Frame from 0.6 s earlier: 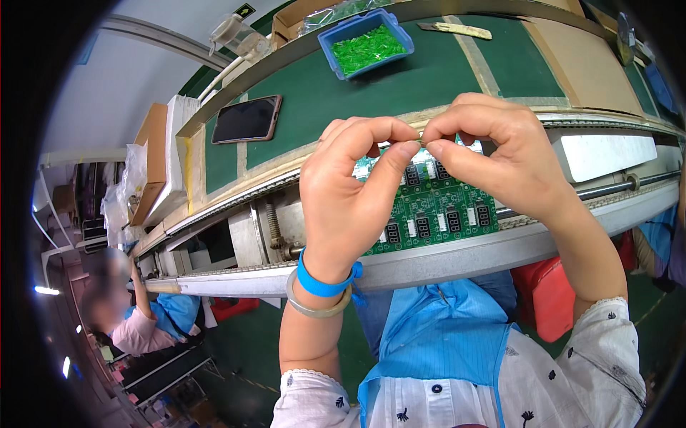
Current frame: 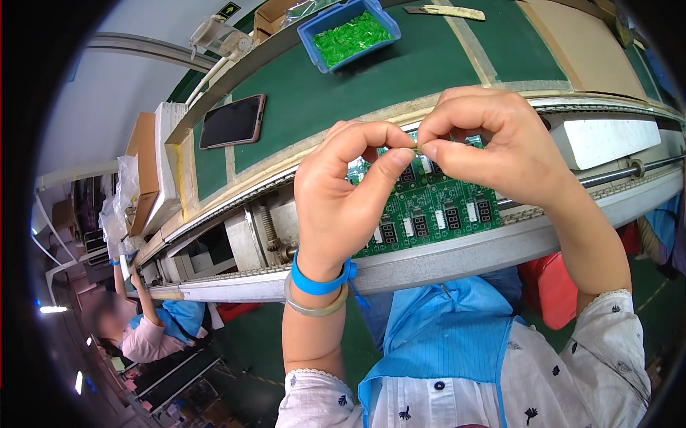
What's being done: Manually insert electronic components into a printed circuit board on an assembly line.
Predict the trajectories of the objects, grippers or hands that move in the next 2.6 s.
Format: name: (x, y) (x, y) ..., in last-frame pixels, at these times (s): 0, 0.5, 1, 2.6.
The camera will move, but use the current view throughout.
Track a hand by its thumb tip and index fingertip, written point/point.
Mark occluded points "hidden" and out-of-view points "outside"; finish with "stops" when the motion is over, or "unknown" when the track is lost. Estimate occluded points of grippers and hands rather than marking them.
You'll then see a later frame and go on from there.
small green LED: (416, 151) (414, 151) (370, 171) (361, 190)
left hand: (405, 155)/(400, 145) (404, 156)/(399, 143) (362, 178)/(360, 165) (350, 196)/(353, 195)
right hand: (437, 154)/(427, 145) (432, 155)/(419, 148) (443, 133)/(435, 132) (442, 132)/(435, 133)

